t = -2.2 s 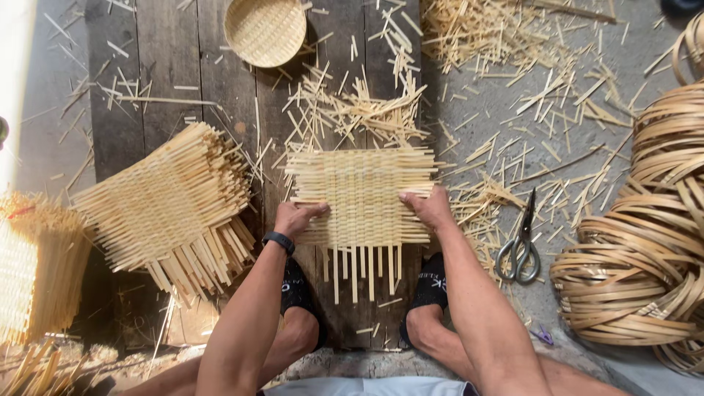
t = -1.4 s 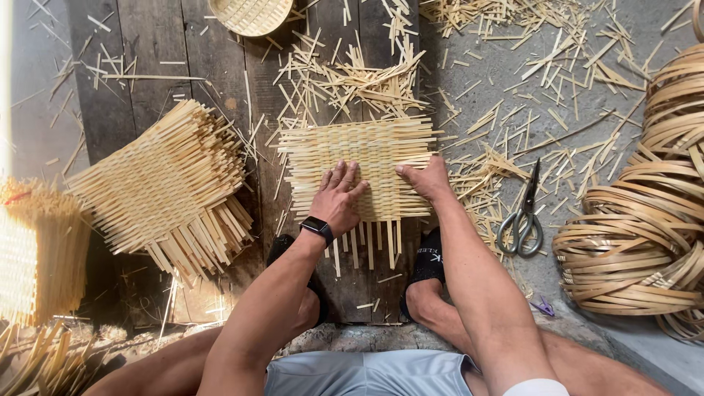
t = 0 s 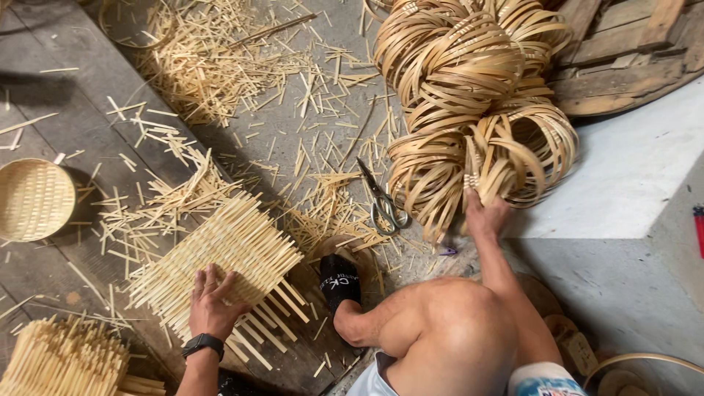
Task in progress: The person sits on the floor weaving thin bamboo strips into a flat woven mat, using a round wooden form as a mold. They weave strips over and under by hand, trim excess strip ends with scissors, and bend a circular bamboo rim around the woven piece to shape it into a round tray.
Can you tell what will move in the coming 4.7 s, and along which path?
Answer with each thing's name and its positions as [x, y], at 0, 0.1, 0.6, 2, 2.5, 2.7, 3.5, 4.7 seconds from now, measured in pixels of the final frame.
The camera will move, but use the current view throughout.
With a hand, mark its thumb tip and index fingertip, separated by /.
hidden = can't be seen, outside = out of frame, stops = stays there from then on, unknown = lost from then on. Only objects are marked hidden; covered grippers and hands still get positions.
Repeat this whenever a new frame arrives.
bunch of bamboo rings: [497, 163] [483, 174] [426, 135] [306, 187] [351, 160] stops
bamboo rim ring: hidden hidden hidden hidden [258, 233] [269, 208] [221, 394] [119, 382]
left hand: [251, 308]/[234, 273] [247, 311]/[231, 276] [243, 302]/[229, 268] [214, 341]/[201, 300] [276, 285]/[245, 248] [256, 250]/[259, 234] [129, 392]/[154, 357] outside
right hand: [467, 190]/[478, 194] [461, 195]/[472, 199] [398, 179]/[407, 174] [332, 216]/[333, 208] [283, 263]/[277, 260] [295, 228]/[291, 230] [175, 357]/[166, 355] [180, 338]/[173, 349]

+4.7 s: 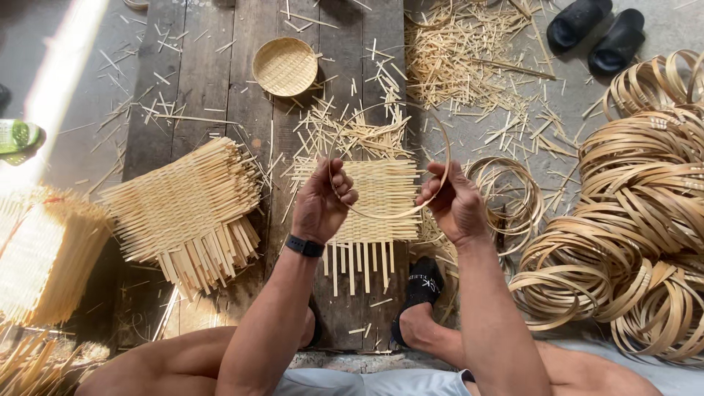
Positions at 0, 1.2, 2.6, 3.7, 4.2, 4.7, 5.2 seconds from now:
woven bamboo mat: [361, 202] [361, 202] [361, 202] [346, 138] [359, 106] [345, 100] [344, 113]
bamboo rim ring: [389, 161] [353, 163] [349, 168] [344, 98] [360, 65] [343, 68] [342, 98]
left hand: [318, 156]/[336, 162] [323, 171]/[320, 169] [319, 174]/[318, 173] [347, 98]/[345, 101] [361, 72]/[358, 79] [348, 74]/[343, 75] [323, 102]/[322, 104]
right hand: [460, 161]/[435, 169] [384, 169]/[387, 163] [379, 169]/[382, 165] [336, 102]/[335, 92] [360, 43]/[358, 51] [343, 39]/[344, 53] [317, 81]/[327, 89]

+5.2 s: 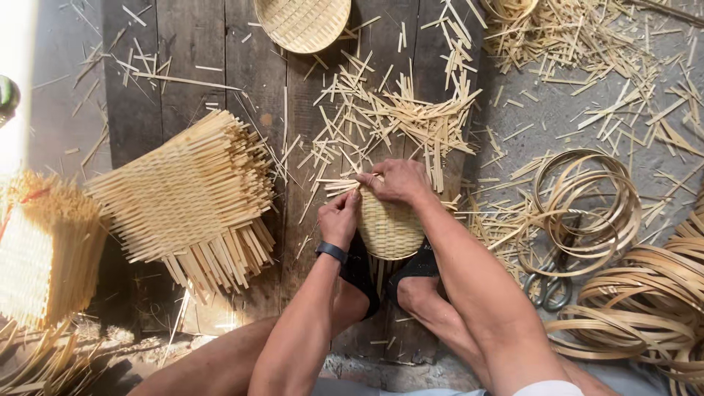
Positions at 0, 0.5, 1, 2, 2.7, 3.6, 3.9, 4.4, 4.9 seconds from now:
woven bamboo mat: [389, 218] [387, 255] outside [433, 206] [451, 196] [463, 188] stops
bamboo rim ring: [389, 220] [387, 257] outside [433, 206] hidden hidden hidden hidden hidden
dark metal scissors: [556, 270] [556, 270] [556, 270] [580, 265] [587, 246] [505, 231] [521, 215] [519, 205] [515, 190]
round wooden mold: hidden hidden hidden hidden [447, 201] [458, 196] stops
left hand: [356, 188]/[354, 184] [354, 213]/[340, 203] outside [453, 187]/[441, 162] [446, 247]/[440, 214] [479, 217]/[450, 173] [478, 223]/[458, 173] [472, 230]/[474, 174] [483, 220]/[474, 173]
right hand: [346, 176]/[363, 170] [364, 192]/[372, 172] outside/[703, 376] [562, 277]/[591, 273] [571, 258]/[572, 259] [507, 238]/[529, 219] [533, 217]/[541, 221] [520, 201]/[555, 195] [545, 188]/[543, 190]

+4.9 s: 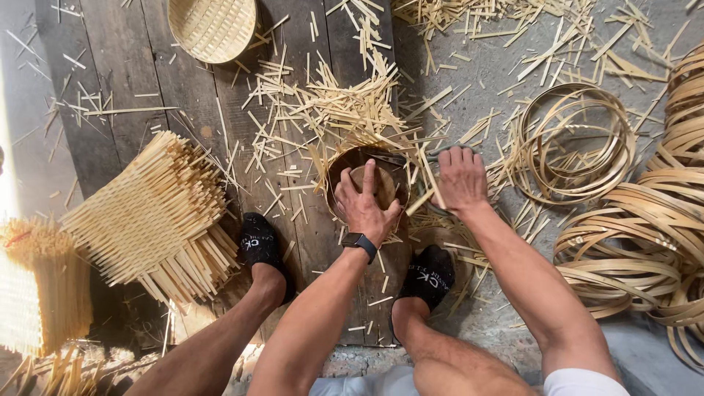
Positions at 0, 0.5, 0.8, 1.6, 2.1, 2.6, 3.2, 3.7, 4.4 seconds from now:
woven bamboo mat: [367, 178] [366, 181] [365, 184] [362, 183] [362, 184] [363, 187] [366, 195] [359, 191] [361, 191]
dark metal scissors: [424, 167] [420, 174] [430, 174] [431, 176] [431, 180] [429, 179] [415, 174] [428, 186] [428, 174]
round wooden mold: [368, 185] [367, 186] [366, 189] [364, 192] [365, 193] [365, 195] [368, 201] [358, 194] [361, 194]
left hand: [398, 203]/[371, 159] [382, 223]/[386, 172] [370, 225]/[389, 181] [376, 223]/[375, 172] [383, 219]/[357, 168] [369, 225]/[376, 173] [367, 228]/[380, 178] [381, 214]/[348, 171] [382, 214]/[364, 173]
right hand: [452, 160]/[449, 162] [441, 170]/[448, 164] [428, 172]/[452, 156] [447, 169]/[454, 170] [441, 172]/[452, 166] [437, 155]/[449, 161] [436, 170]/[441, 164] [426, 200]/[432, 191] [435, 186]/[449, 161]

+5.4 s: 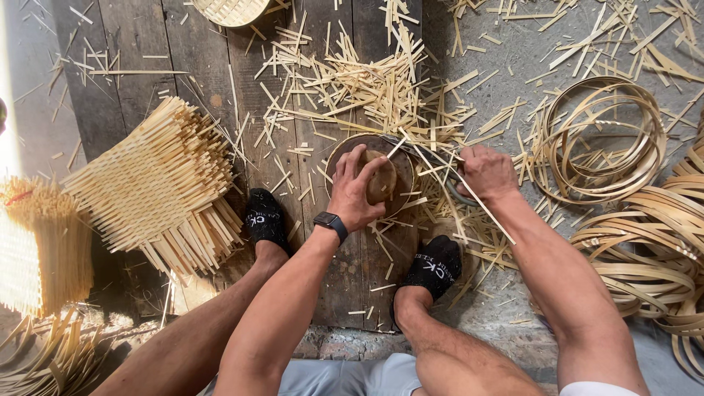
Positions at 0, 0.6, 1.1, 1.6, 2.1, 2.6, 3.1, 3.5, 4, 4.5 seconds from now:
woven bamboo mat: [372, 176] [375, 181] [387, 188] [391, 192] [390, 192] [381, 191] [374, 191] [397, 166] [309, 96] outside
bamboo rim ring: hidden hidden [388, 186] [393, 192] [391, 192] [381, 191] [372, 192] [394, 168] [305, 95] outside
dark metal scissors: [442, 165] [461, 148] [488, 130] stops
round wooden mold: [373, 178] [377, 182] [387, 191] [391, 194] [389, 193] [383, 191] [383, 193] [403, 183] [458, 198] [459, 216]
left hand: [381, 206]/[384, 158] [383, 215]/[390, 167] [387, 147]/[380, 140] [387, 148]/[380, 142] [355, 189]/[347, 186] [372, 222]/[372, 216] [353, 215]/[350, 193] [380, 182]/[380, 162] [268, 93]/[262, 86] [246, 13]/[258, 28]
right hand: [458, 166]/[469, 159] [459, 153]/[486, 158] [407, 170]/[412, 162] [413, 172]/[422, 164] [421, 191]/[423, 189] [410, 209]/[406, 212] [407, 207]/[421, 183] [396, 198]/[393, 194] [478, 205]/[451, 185] [474, 217]/[458, 204]

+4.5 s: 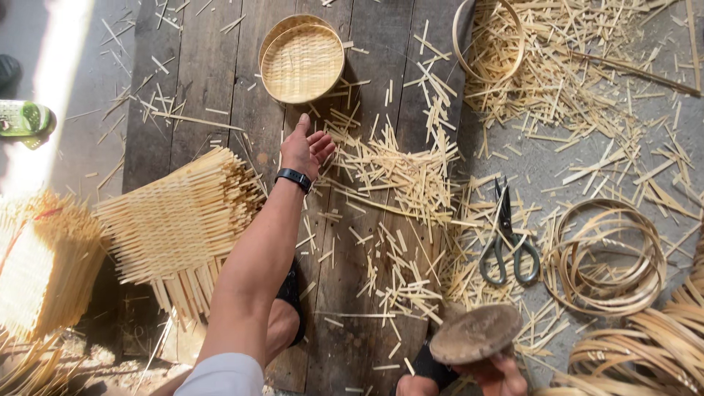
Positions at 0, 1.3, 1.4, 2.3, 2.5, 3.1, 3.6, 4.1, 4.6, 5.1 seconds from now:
round wooden mold: [475, 335] [383, 253] [383, 252] hidden hidden hidden hidden hidden hidden hidden
woven bamboo mat: [171, 223] [171, 223] [174, 223] [384, 257] [386, 253] [383, 255] [369, 255] stops
bamboo rim ring: hidden hidden hidden hidden hidden hidden hidden [597, 276] outside outside
left hand: [307, 115]/[311, 123] [209, 249]/[183, 227] [220, 259]/[192, 237] [420, 323]/[416, 310] [393, 300]/[390, 276] [364, 299]/[392, 272] [361, 308]/[385, 276] [367, 315]/[391, 271] [456, 306]/[444, 364] [388, 323]/[385, 374]
right hand: [491, 342]/[474, 319] [407, 283]/[400, 281] [407, 288]/[400, 289] [427, 272]/[422, 266] [424, 268]/[429, 257] [421, 274]/[428, 267] [439, 272]/[447, 262] [609, 267]/[610, 263] [456, 385]/[468, 375] [397, 384]/[410, 380]

